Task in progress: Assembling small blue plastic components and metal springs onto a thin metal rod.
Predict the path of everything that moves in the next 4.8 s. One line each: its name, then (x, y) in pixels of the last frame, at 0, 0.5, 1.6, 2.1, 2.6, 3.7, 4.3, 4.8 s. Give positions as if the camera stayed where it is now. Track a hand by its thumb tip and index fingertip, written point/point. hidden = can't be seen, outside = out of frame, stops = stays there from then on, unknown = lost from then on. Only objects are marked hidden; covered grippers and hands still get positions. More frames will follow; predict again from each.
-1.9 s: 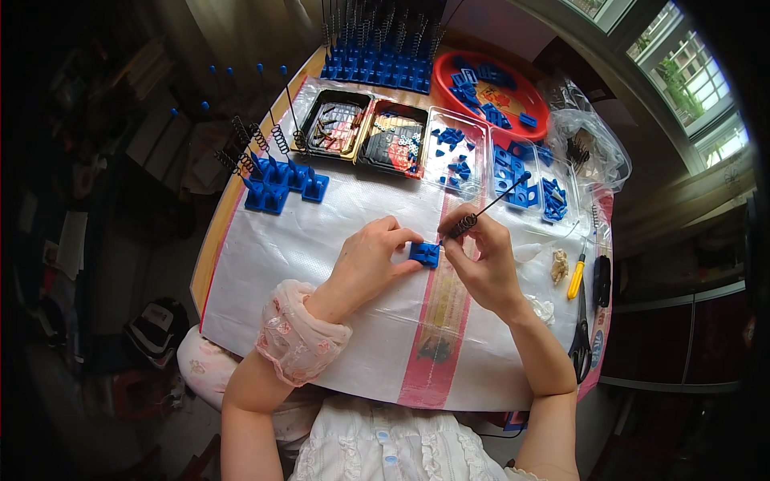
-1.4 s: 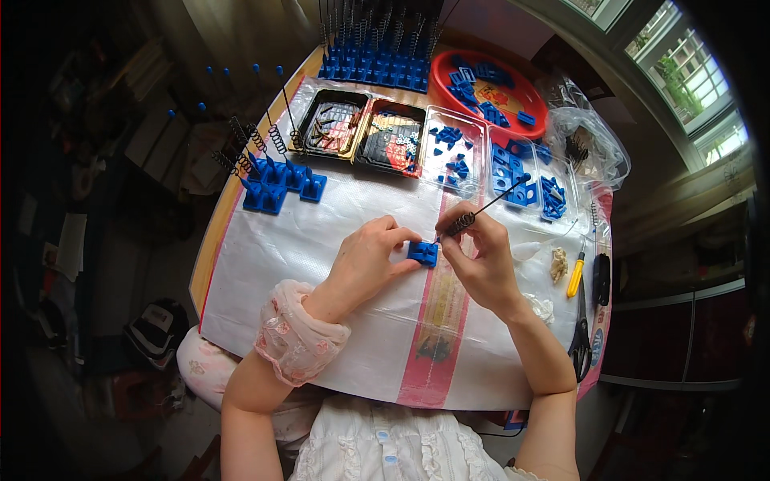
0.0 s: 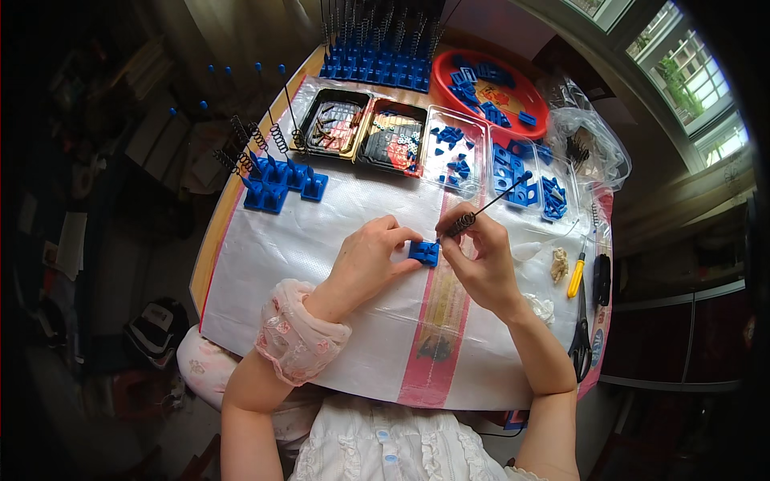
thin metal rod with black spring and blue tip: (473, 216) (467, 217) (456, 218) (457, 217) (454, 217) hidden (452, 218) (451, 219)

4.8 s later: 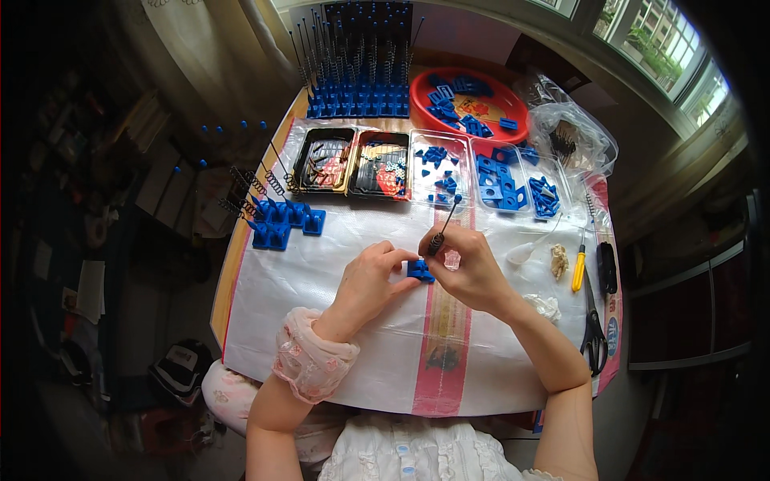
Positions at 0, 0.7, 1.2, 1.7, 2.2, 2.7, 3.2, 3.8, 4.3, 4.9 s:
left hand: (415, 282)/(416, 262) (415, 282)/(415, 262) (423, 277)/(418, 237) (427, 272)/(428, 225) (434, 255)/(442, 205) (434, 256)/(444, 209) (433, 256)/(442, 212) (425, 257)/(439, 222) (426, 258)/(436, 231) (429, 255)/(437, 229)
right hand: (429, 260)/(426, 254) (430, 260)/(425, 253) (430, 260)/(427, 253) (429, 260)/(426, 252) (434, 256)/(429, 236) (432, 255)/(428, 241) (433, 257)/(437, 240) (434, 259)/(434, 240) (496, 273)/(504, 265) (515, 264)/(525, 244)

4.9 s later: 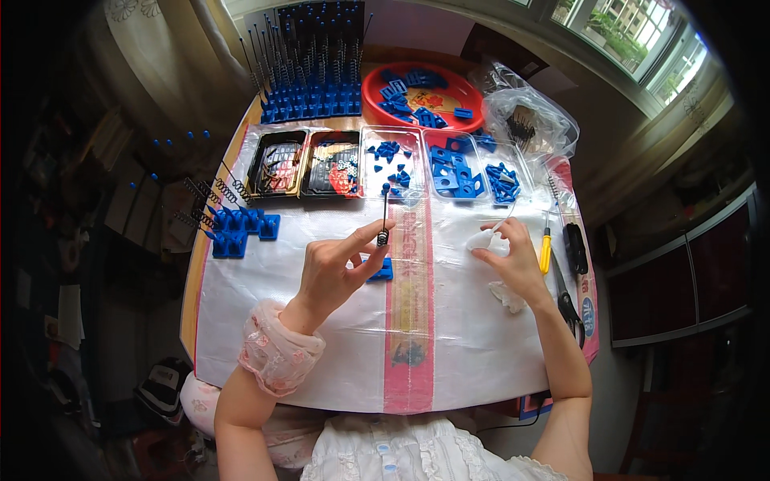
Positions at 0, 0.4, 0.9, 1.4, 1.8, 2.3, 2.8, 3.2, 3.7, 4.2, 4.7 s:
small white glue bottle with thin nozzle: (484, 240) (500, 238) (538, 231) (509, 270) (476, 288) (468, 292) stops
right hand: (477, 253)/(487, 232) (487, 247)/(491, 235) (547, 233)/(525, 228) (514, 273)/(505, 265) (476, 298)/(474, 290) (466, 301)/(469, 295) (462, 299)/(467, 295) stops

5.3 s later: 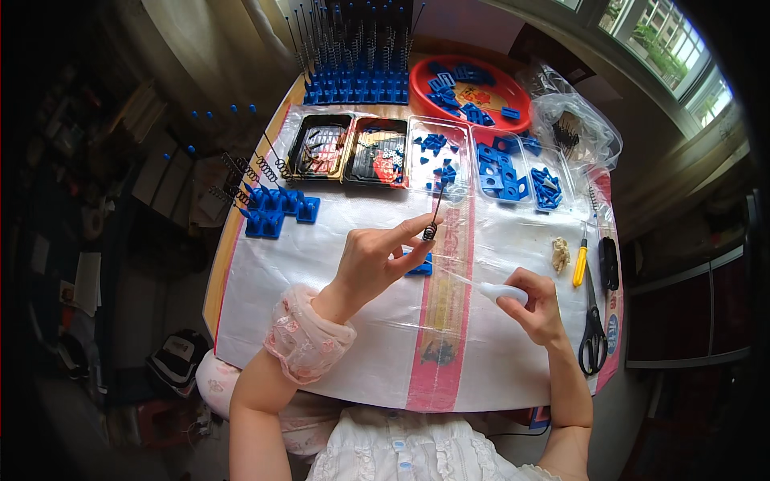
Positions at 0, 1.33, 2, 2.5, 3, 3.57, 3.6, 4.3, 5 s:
small white glue bottle with thin nozzle: (504, 293) (505, 295) (501, 295) (504, 294) (506, 294) (532, 281) (534, 276) (539, 232) (499, 233)
right hand: (499, 300)/(506, 298) (498, 301)/(504, 299) (495, 301)/(502, 299) (498, 301)/(504, 299) (500, 299)/(507, 298) (530, 277)/(527, 278) (537, 270)/(530, 271) (539, 218)/(536, 229) (503, 222)/(507, 228)

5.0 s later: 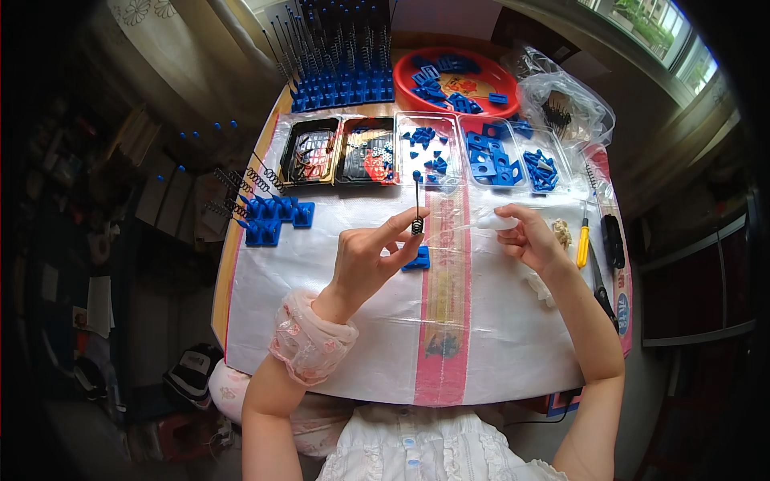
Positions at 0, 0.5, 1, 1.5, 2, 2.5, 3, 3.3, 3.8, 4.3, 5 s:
small white glue bottle with thin nozzle: (496, 220) (490, 219) (490, 213) (493, 217) (532, 238) (552, 240) (546, 227) (540, 220) (525, 222) stops
right hand: (498, 209)/(504, 215) (491, 206)/(496, 212) (493, 202)/(495, 207) (497, 205)/(503, 210) (541, 228)/(532, 227) (555, 248)/(552, 222) (548, 238)/(548, 212) (537, 231)/(540, 205) (519, 233)/(524, 219) (517, 231)/(523, 214) (509, 290)/(514, 285)

